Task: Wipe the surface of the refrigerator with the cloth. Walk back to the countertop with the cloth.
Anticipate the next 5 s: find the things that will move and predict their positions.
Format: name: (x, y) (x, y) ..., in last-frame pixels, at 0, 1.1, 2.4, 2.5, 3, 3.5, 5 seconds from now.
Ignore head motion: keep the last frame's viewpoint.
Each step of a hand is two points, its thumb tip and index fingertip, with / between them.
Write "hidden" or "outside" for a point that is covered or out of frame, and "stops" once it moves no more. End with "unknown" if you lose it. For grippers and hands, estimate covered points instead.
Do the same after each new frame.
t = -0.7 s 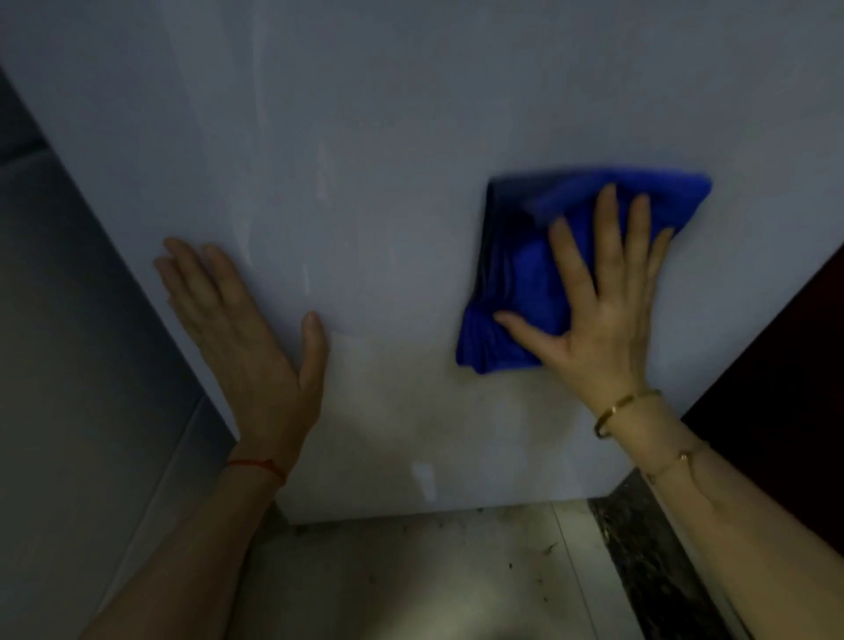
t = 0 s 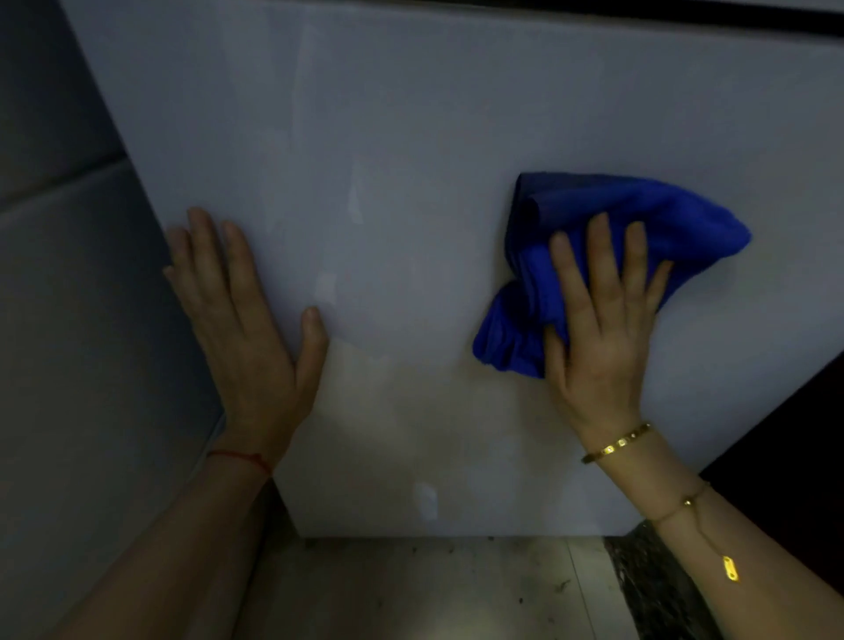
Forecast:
blue cloth: (587, 257) (578, 334) (509, 385) (539, 378) (639, 319) hidden hidden
left hand: (301, 289)/(208, 227) (301, 292)/(212, 227) (295, 297)/(209, 229) (297, 300)/(210, 232) (369, 267)/(367, 241) unknown
right hand: (554, 289)/(574, 227) (538, 356)/(573, 308) (509, 417)/(493, 375) (541, 413)/(533, 370) (666, 369)/(680, 261) unknown

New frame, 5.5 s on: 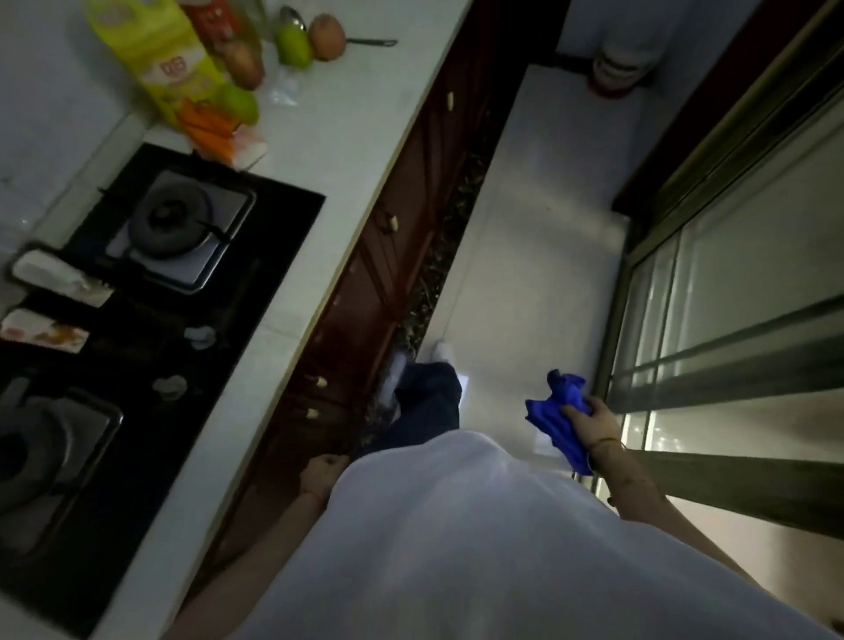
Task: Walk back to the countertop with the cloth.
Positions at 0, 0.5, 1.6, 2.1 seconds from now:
blue cloth: (561, 417) (600, 275) outside outside
right hand: (561, 410)/(576, 401) (602, 264)/(614, 272) outside outside

